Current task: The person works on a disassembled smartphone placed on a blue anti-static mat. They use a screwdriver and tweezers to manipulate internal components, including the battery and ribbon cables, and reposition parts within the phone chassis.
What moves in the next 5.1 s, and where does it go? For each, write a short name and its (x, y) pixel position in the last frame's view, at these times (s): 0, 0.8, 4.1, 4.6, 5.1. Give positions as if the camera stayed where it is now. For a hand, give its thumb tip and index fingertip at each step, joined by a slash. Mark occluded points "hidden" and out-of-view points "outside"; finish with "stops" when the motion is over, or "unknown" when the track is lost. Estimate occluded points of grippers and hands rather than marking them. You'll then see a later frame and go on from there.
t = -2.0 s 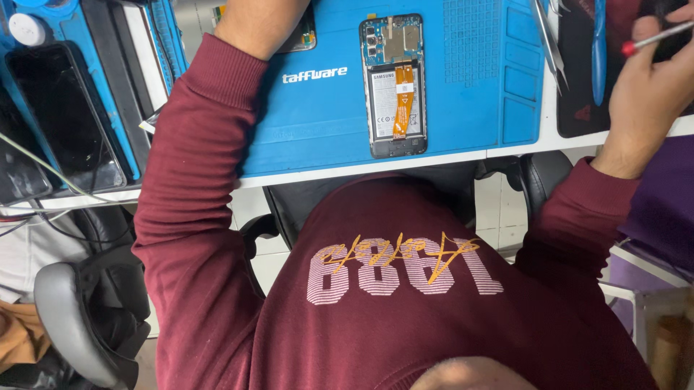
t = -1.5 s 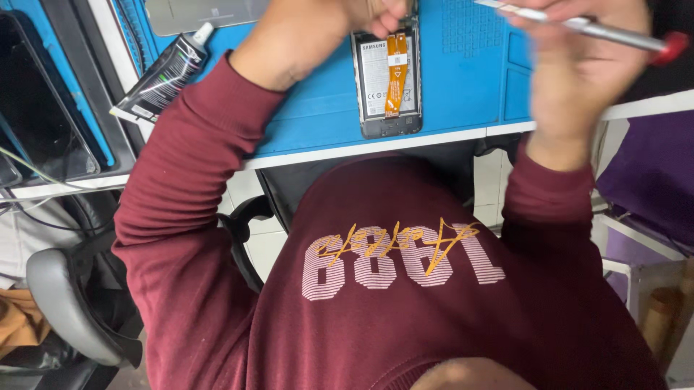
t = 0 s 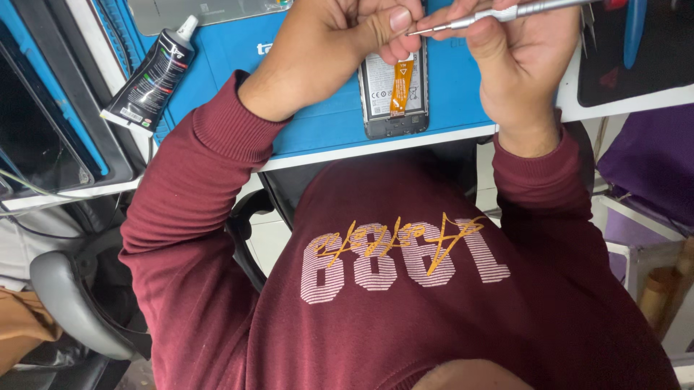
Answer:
silver precision screwdriver with red cap: (518, 12) (490, 32) hidden hidden hidden
left hand: (405, 16)/(416, 22) (415, 42)/(425, 55) unknown
right hand: (475, 28)/(489, 11) (476, 31)/outside unknown

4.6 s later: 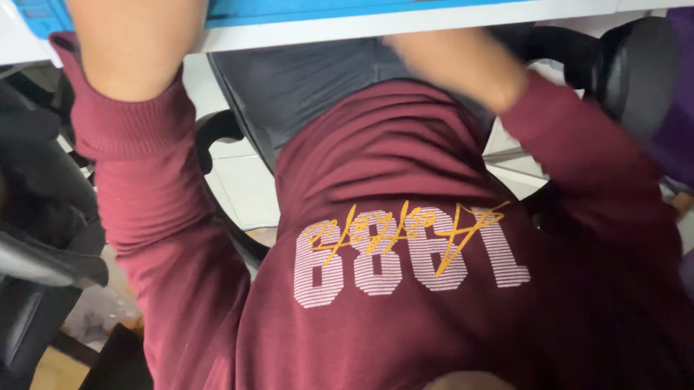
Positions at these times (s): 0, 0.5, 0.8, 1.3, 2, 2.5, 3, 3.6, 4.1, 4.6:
right hand: (375, 37)/(379, 46) outside (392, 14)/(401, 24) (547, 1)/outside outside outside outside outside unknown

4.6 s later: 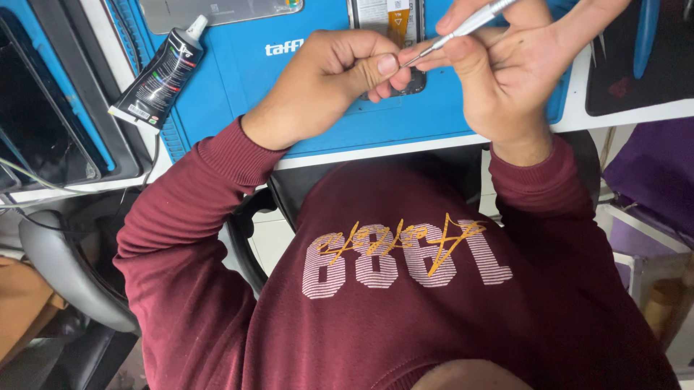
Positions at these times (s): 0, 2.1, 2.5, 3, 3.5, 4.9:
silver precision screwdriver with red cap: (483, 17) (417, 60) (426, 63) (423, 66) (414, 59) (398, 52)
right hand: (462, 40)/outside (410, 61)/(440, 20) (408, 100)/(449, 72) (402, 74)/(432, 51) (408, 67)/(438, 33) (400, 49)/(437, 15)

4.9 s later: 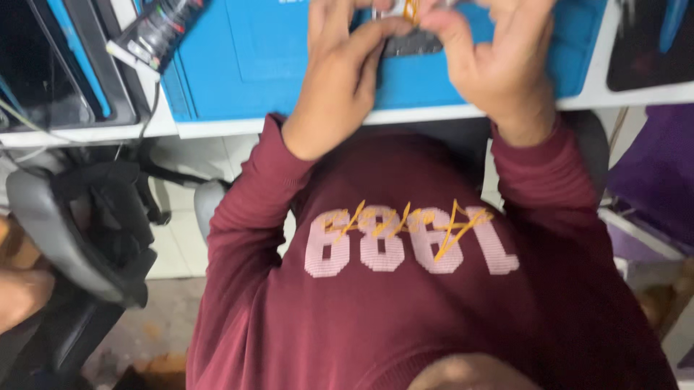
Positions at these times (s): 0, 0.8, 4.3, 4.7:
silver precision screwdriver with red cap: (429, 9) (419, 21) hidden (522, 43)
left hand: (377, 47)/(401, 27) (345, 63)/(359, 42) (363, 55)/(355, 36) (416, 76)/(405, 36)
right hand: (429, 12)/outside (420, 35)/(436, 13) unknown

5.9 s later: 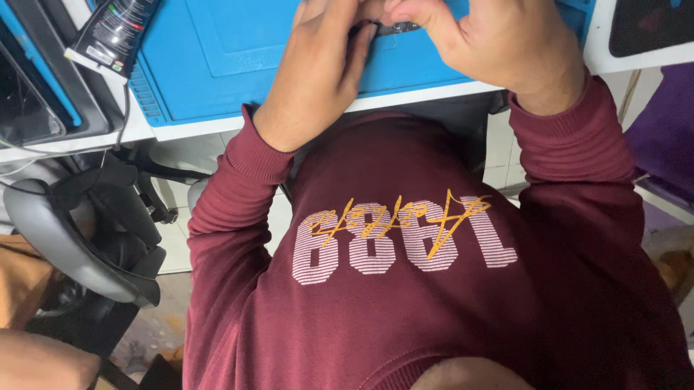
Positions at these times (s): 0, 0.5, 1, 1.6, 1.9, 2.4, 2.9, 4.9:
silver precision screwdriver with red cap: hidden hidden outside outside outside (379, 1) outside outside
left hand: (369, 32)/outside (337, 47)/(348, 31) (412, 37)/(416, 27) (413, 42)/(408, 44) (371, 64)/(354, 61) (315, 14)/(314, 7) (345, 13)/(333, 6) outside

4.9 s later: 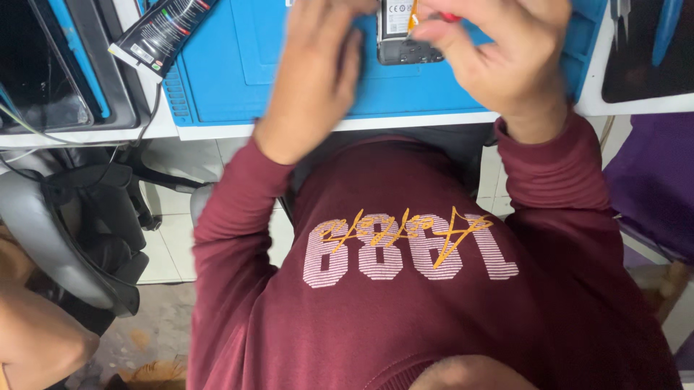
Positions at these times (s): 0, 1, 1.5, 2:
silver precision screwdriver with red cap: (432, 22) (408, 31) (442, 18) outside
right hand: (426, 29)/(435, 11) (411, 32)/(411, 4) (420, 26)/outside outside

